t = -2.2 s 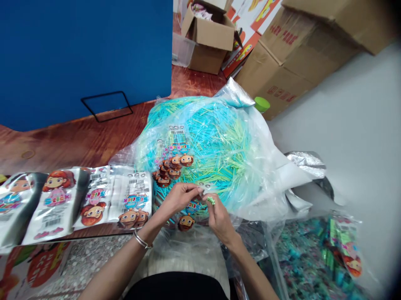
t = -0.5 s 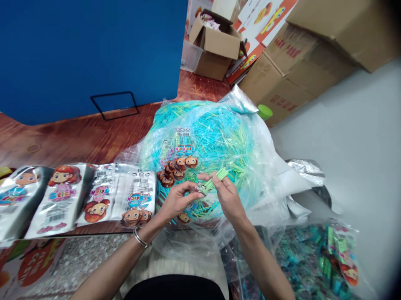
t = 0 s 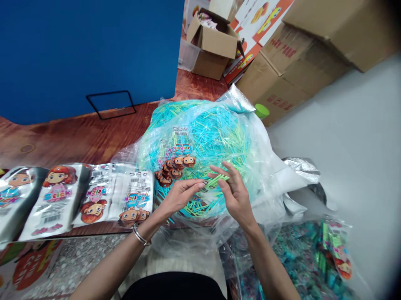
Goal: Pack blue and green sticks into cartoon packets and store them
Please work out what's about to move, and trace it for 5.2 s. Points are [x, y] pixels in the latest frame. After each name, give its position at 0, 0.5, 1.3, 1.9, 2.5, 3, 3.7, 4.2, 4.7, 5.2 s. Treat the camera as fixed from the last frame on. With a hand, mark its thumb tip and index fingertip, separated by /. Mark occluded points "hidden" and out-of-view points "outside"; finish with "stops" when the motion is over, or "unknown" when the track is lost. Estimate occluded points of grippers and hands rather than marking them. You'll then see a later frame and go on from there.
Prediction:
clear cartoon packet: [193, 201] [190, 198] [199, 202] [200, 201] [196, 202] [189, 186] [178, 154] hidden hidden hidden
stack of filled cartoon packets: [174, 159] [174, 159] [174, 159] [174, 159] [174, 159] [174, 159] [168, 163] [167, 161] [165, 161] [142, 168]
left hand: [203, 185]/[208, 182] [198, 184]/[203, 186] [207, 189]/[202, 202] [207, 188]/[202, 201] [205, 186]/[209, 194] [189, 172]/[198, 171] [157, 158]/[155, 153] [161, 150]/[158, 146] [165, 150]/[165, 150] [122, 164]/[136, 149]
right hand: [219, 182]/[221, 163] [218, 190]/[212, 191] [230, 182]/[235, 172] [223, 182]/[225, 174] [208, 194]/[203, 189] [193, 192]/[198, 173] [178, 149]/[187, 143] [169, 158]/[180, 151] [164, 161]/[175, 151] [130, 181]/[162, 152]

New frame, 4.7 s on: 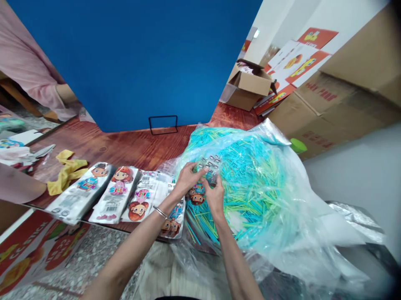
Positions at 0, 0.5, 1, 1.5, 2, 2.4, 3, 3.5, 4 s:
stack of filled cartoon packets: [203, 178] [189, 180] [172, 195] [165, 198] [176, 195] [176, 200] [224, 217] [291, 298] outside
left hand: [207, 168]/[204, 168] [181, 175]/[187, 164] [159, 213]/[168, 173] [149, 217]/[170, 175] [152, 200]/[165, 175] [155, 204]/[167, 177] [224, 232]/[214, 190] outside/[288, 280] outside
right hand: [203, 178]/[211, 170] [180, 190]/[205, 170] [165, 225]/[185, 177] [163, 225]/[181, 175] [167, 210]/[182, 183] [169, 227]/[183, 189] [218, 225]/[225, 209] outside/[296, 283] outside

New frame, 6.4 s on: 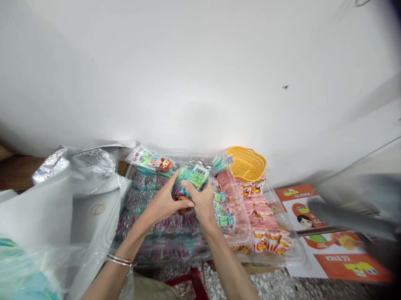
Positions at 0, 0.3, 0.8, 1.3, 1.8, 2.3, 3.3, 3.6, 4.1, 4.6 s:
stack of filled cartoon packets: [190, 183] [195, 189] [243, 180] [228, 173] [219, 179] [214, 180] [218, 184] [218, 187] [219, 183] [218, 183]
left hand: [191, 196]/[179, 167] [195, 198]/[191, 174] [239, 193]/[234, 167] [203, 167]/[202, 162] [214, 172]/[205, 163] [210, 176]/[205, 171] [226, 170]/[225, 165] [224, 172]/[223, 166] [246, 172]/[227, 160] [216, 169]/[219, 169]
right hand: [185, 182]/[195, 169] [194, 191]/[200, 172] [238, 182]/[239, 174] [231, 175]/[226, 165] [217, 167]/[215, 162] [212, 182]/[205, 174] [226, 174]/[217, 173] [224, 177]/[216, 177] [237, 187]/[242, 174] [226, 172]/[235, 159]

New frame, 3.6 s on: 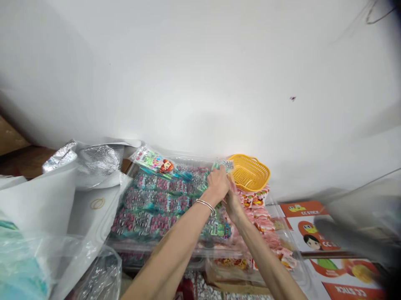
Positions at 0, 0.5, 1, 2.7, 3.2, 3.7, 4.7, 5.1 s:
stack of filled cartoon packets: [217, 193] [219, 189] [218, 189] [220, 183] [214, 183] [213, 185] [209, 186] [209, 186]
small bundle of filled packets: [223, 167] [220, 170] [222, 172] [222, 168] [214, 167] [213, 169] [208, 167] [208, 167]
left hand: [225, 178]/[224, 172] [248, 180]/[229, 166] [217, 174]/[220, 174] [211, 154]/[207, 155] [208, 156]/[202, 156] [209, 159]/[197, 157] [172, 159]/[178, 162] [116, 213]/[127, 202]
right hand: [224, 183]/[216, 183] [236, 195]/[243, 181] [226, 178]/[237, 166] unknown

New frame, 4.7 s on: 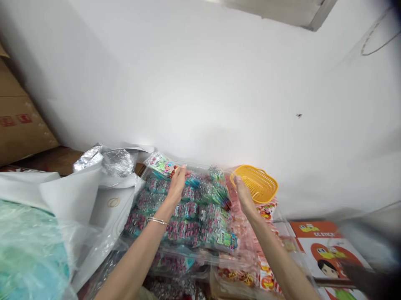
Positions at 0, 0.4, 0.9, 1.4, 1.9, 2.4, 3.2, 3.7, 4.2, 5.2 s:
left hand: [184, 166]/[188, 168] [136, 210]/[142, 202] unknown
right hand: [236, 176]/[231, 172] [220, 157]/[217, 154] [33, 257]/outside outside outside outside outside unknown

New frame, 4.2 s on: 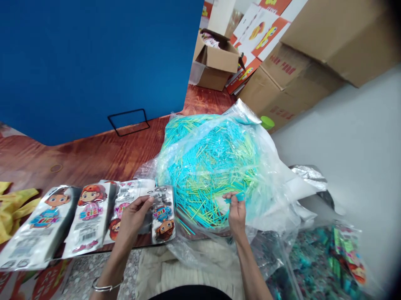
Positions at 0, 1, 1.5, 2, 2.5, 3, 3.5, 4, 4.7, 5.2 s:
clear cartoon packet: [163, 214] [215, 207] [210, 203] [210, 197] [212, 194] [220, 198] [219, 205] [223, 203] [229, 202] [224, 199]
bunch of blue sticks: [237, 197] [236, 201] [237, 201] [235, 198] [236, 199] [239, 199] [242, 197] [248, 193] [239, 182] [241, 183]
left hand: [155, 199]/[153, 198] [216, 189]/[210, 188] [210, 185]/[208, 185] [209, 181]/[207, 179] [208, 177]/[208, 175] [223, 179]/[221, 183] [230, 188]/[227, 190] [232, 192]/[229, 189] [233, 187]/[234, 192] [233, 189]/[228, 193]
right hand: [232, 196]/[227, 196] [234, 200]/[229, 198] [235, 200]/[231, 198] [232, 198]/[228, 195] [233, 197]/[228, 195] [235, 197]/[231, 195] [240, 198]/[234, 194] [248, 191]/[242, 189] [239, 184]/[234, 182] [240, 184]/[235, 182]

